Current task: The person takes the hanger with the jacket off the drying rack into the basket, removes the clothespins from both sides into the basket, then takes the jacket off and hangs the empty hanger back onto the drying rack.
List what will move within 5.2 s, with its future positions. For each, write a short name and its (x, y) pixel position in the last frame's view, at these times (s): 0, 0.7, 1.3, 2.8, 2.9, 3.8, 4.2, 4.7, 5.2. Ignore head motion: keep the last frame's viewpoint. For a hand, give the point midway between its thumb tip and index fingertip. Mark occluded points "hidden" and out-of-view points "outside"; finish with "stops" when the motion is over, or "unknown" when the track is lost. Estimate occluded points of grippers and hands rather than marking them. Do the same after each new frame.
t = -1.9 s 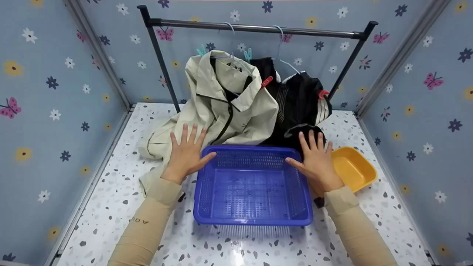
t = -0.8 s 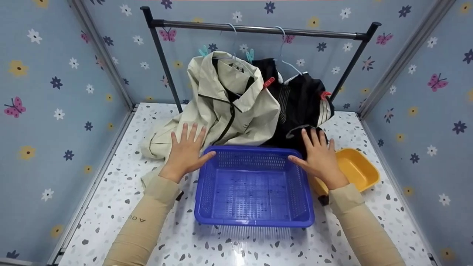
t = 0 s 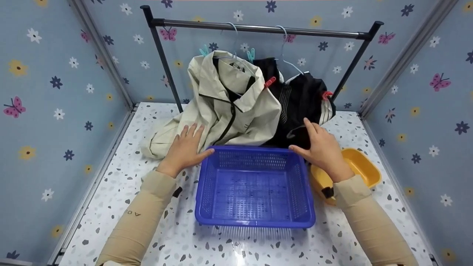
red clothespin: (271, 82) (271, 82) (271, 82) (271, 82) (271, 82) (274, 77) (275, 76) stops
teal clothespin: (204, 51) (204, 51) (204, 51) (204, 51) (204, 51) (198, 56) (196, 57) (195, 58) (193, 62)
left hand: (203, 134) (202, 141) (201, 150) (197, 135) (196, 133) (180, 84) (181, 70) (185, 64) (185, 69)
right hand: (292, 129) (282, 112) (272, 99) (267, 89) (267, 89) (269, 87) (269, 88) (268, 88) (271, 85)

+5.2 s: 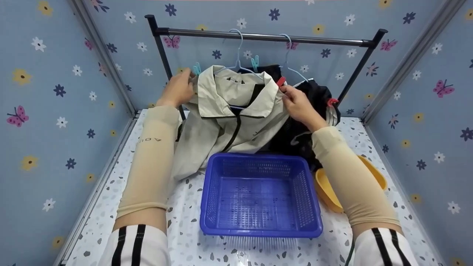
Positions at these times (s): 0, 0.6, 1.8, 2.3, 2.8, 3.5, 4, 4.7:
beige jacket: (225, 123) (224, 125) (220, 117) (218, 124) (218, 130) (219, 134) (220, 141) (218, 145)
light blue hanger: (238, 67) (237, 68) (239, 55) (236, 60) (238, 69) (240, 81) (252, 103) (259, 137)
red clothespin: (281, 81) (280, 84) (285, 73) (283, 77) (287, 83) (291, 94) (300, 115) (302, 143)
teal clothespin: (197, 69) (195, 71) (193, 53) (186, 61) (189, 73) (189, 85) (202, 106) (213, 140)
left hand: (189, 77) (184, 89) (177, 66) (170, 76) (176, 88) (175, 95) (186, 115) (198, 146)
right hand: (275, 92) (268, 102) (273, 90) (271, 93) (280, 93) (283, 102) (292, 122) (295, 147)

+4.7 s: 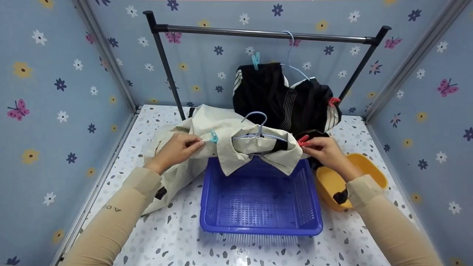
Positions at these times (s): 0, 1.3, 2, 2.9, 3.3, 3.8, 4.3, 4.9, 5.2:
light blue hanger: (260, 134) (255, 143) (256, 143) (256, 147) (256, 152) (257, 163) (258, 171) stops
red clothespin: (303, 140) (300, 146) (299, 146) (304, 147) (317, 145) (337, 148) (349, 159) (340, 178) (335, 184)
teal clothespin: (214, 137) (213, 150) (213, 149) (213, 153) (212, 158) (213, 166) (213, 171) stops
left hand: (198, 142) (200, 154) (200, 153) (199, 157) (200, 158) (199, 162) stops
right hand: (296, 145) (297, 141) (295, 143) (304, 141) (317, 139) (334, 140) (339, 152) (331, 174) (328, 181)

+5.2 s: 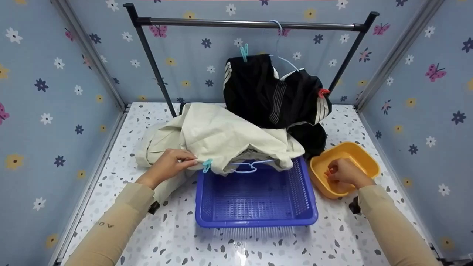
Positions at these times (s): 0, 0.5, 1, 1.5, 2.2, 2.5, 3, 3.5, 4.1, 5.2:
beige jacket: (211, 138) (212, 138) (212, 138) (212, 138) (212, 138) (211, 138) (214, 135) (220, 129) (219, 132) (218, 139)
light blue hanger: (251, 163) (251, 159) (251, 157) (252, 156) (249, 139) (250, 130) (255, 116) (265, 99) (262, 104) (258, 137)
teal clothespin: (207, 166) (206, 163) (206, 162) (206, 159) (206, 148) (207, 138) (208, 122) (213, 103) (209, 109) (214, 144)
blue plastic basket: (256, 187) (256, 187) (256, 187) (256, 187) (256, 187) (255, 187) (251, 191) (248, 191) stops
left hand: (193, 159) (192, 158) (193, 157) (192, 155) (184, 163) (195, 172) (198, 172) (194, 171) (193, 167) (193, 141)
right hand: (322, 170) (320, 170) (313, 151) (289, 146) (286, 140) (288, 136) (293, 129) (304, 117) (302, 123) (294, 148)

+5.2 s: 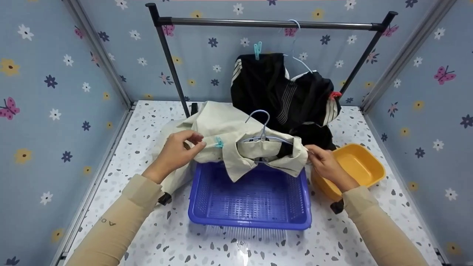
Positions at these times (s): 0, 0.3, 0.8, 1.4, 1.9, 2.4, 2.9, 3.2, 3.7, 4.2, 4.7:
teal clothespin: (219, 143) (220, 144) (220, 148) (220, 144) (221, 145) (221, 147) (221, 148) (221, 148) (220, 147) (220, 148) (238, 143)
left hand: (199, 139) (206, 144) (204, 148) stops
right hand: (299, 149) (299, 149) (299, 148) (296, 133) (252, 145) (224, 144) (216, 144) (214, 145) (213, 144) (214, 145) (232, 142)

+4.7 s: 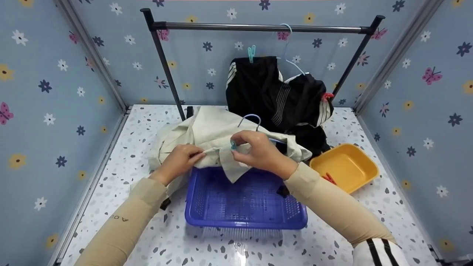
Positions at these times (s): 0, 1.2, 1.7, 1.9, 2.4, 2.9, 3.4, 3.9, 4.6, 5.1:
teal clothespin: (234, 145) (285, 134) (299, 132) (305, 132) (317, 135) (327, 140) (332, 148) (337, 161) (338, 173) (339, 176)
right hand: (227, 143) (277, 130) (293, 128) (298, 129) (310, 131) (320, 136) (325, 145) (327, 158) (329, 169) (330, 167)

